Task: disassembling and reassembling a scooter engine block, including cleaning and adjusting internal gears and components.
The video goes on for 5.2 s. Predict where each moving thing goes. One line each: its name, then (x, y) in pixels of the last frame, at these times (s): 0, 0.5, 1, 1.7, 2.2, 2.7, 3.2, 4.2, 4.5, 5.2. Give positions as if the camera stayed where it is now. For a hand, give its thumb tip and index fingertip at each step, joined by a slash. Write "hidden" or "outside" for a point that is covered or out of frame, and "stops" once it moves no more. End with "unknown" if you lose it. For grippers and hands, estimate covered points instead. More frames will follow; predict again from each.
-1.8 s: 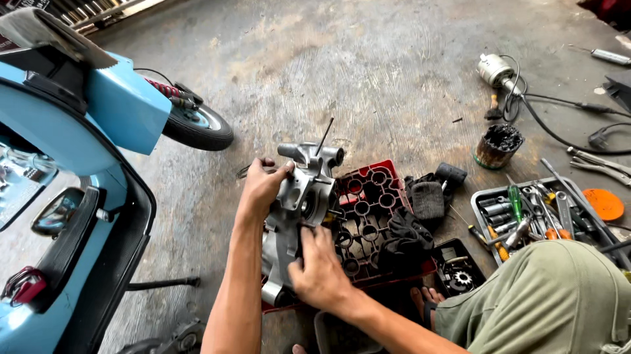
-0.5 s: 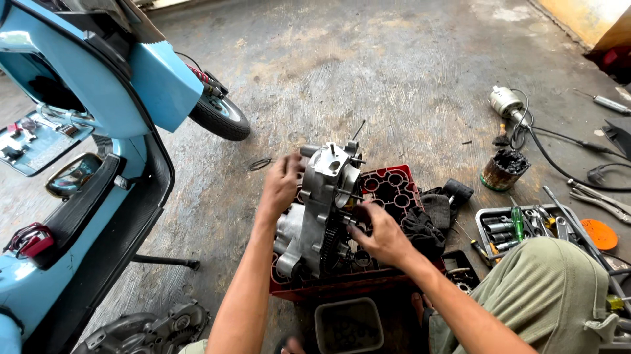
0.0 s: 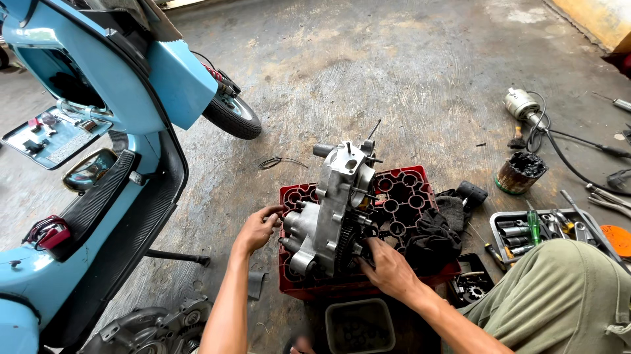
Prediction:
left hand: (276, 214)/(285, 207) (286, 217)/(290, 219) (290, 208)/(290, 211) (291, 206)/(291, 221) (287, 214)/(292, 221) (288, 214)/(292, 216) (292, 211)/(294, 222) (291, 215)/(294, 210) (292, 206)/(291, 221) (290, 210)/(291, 221)
right hand: (357, 259)/(365, 244) (359, 260)/(367, 239) (369, 258)/(381, 238) (360, 253)/(365, 246) (360, 254)/(368, 249) (361, 256)/(370, 251) (361, 244)/(365, 248) (358, 256)/(371, 248) (365, 239)/(370, 256) (362, 242)/(362, 263)

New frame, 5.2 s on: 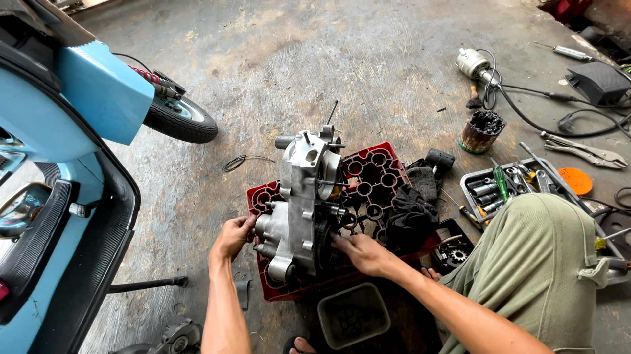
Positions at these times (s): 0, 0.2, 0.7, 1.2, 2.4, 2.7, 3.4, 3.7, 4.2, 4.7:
left hand: (255, 217)/(258, 228) (256, 221)/(260, 211) (255, 218)/(261, 224) (261, 212)/(263, 232) (263, 212)/(263, 231) (256, 218)/(261, 221) (258, 213)/(262, 228) (258, 214)/(262, 214) (254, 212)/(258, 231) (259, 210)/(261, 234)
right hand: (335, 237)/(340, 257) (336, 259)/(340, 234) (334, 247)/(343, 240) (338, 233)/(346, 254) (337, 239)/(350, 254) (340, 251)/(337, 234) (337, 237)/(343, 252) (343, 252)/(345, 227) (347, 223)/(350, 257) (342, 226)/(342, 262)

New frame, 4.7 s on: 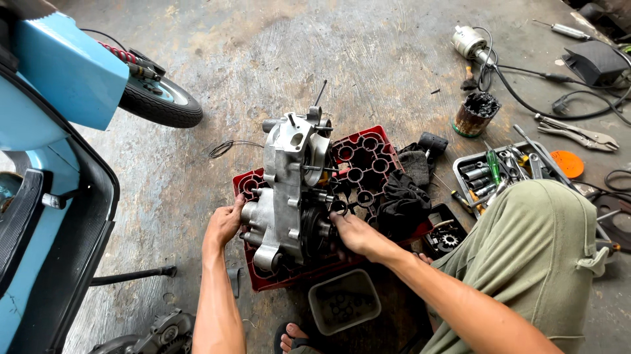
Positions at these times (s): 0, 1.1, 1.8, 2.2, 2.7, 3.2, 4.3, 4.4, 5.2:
left hand: (245, 198)/(248, 223) (233, 170)/(252, 177) (278, 114)/(283, 139) (268, 144)/(273, 158) (252, 164)/(260, 172) (260, 173)/(266, 177) (266, 139)/(270, 140) (267, 140)/(271, 140) (241, 207)/(247, 205)
right hand: (332, 214)/(332, 251) (339, 157)/(333, 158) (338, 176)/(335, 176) (341, 174)/(341, 175) (345, 177)/(339, 177) (343, 177)/(339, 175) (348, 174)/(341, 174) (352, 178)/(347, 180) (323, 233)/(328, 224)

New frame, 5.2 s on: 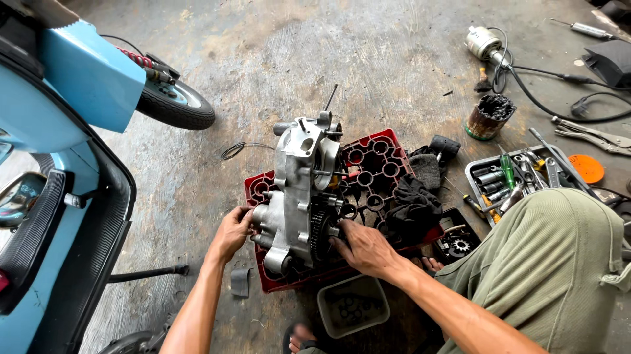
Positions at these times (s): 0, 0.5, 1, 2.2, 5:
silver scooter engine block with gears: (297, 197) (296, 197) (295, 195) (296, 196) (330, 191)
left hand: (253, 212)/(258, 209) (252, 208)/(257, 220) (238, 218)/(252, 235) (265, 233)/(278, 235) unknown
right hand: (334, 239)/(339, 230) (344, 222)/(348, 249) (367, 109)/(357, 135) (314, 133)/(317, 144) (355, 163)/(355, 140)

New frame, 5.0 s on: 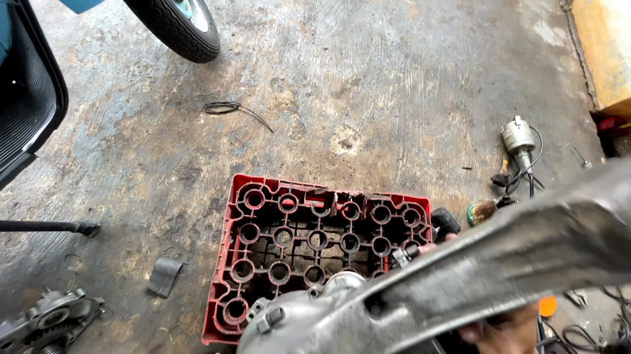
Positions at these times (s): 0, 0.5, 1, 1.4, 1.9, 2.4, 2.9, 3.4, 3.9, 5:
silver scooter engine block with gears: (394, 305) (321, 296) (298, 272) (310, 275) (322, 305) (335, 305) (344, 295) (346, 295) (317, 284) (300, 282)
black rubber mallet: (446, 222) (446, 222) (446, 222) (446, 222) (446, 222) (446, 222) (437, 231) (456, 239) (570, 244) (439, 301)
right hand: (453, 293)/(453, 250) (365, 227)/(369, 230) (329, 195)/(322, 196) (350, 193)/(345, 207) (573, 261)/(525, 252) (532, 290)/(516, 290) (423, 240)/(423, 244) (451, 247)/(467, 244) (572, 265)/(576, 261) (413, 332)/(424, 303)

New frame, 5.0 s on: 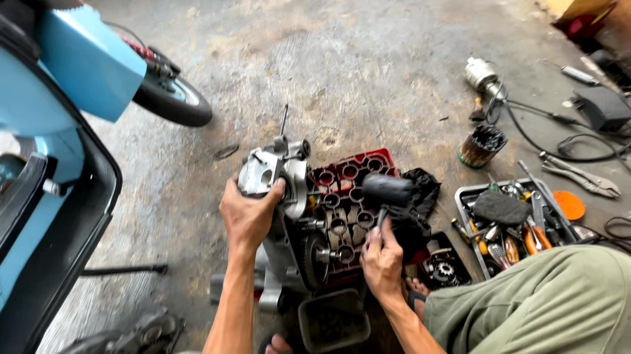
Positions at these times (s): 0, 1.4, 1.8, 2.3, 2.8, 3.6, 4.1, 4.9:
black rubber mallet: (385, 202) (375, 198) (355, 211) (382, 206) (354, 208) (359, 207) (368, 201) (370, 198)
right hand: (375, 231)/(383, 211) (369, 230)/(359, 232) (359, 236)/(352, 232) (378, 232)/(376, 216) (359, 233)/(353, 220) (365, 237)/(361, 223) (368, 233)/(368, 217) (366, 225)/(371, 207)

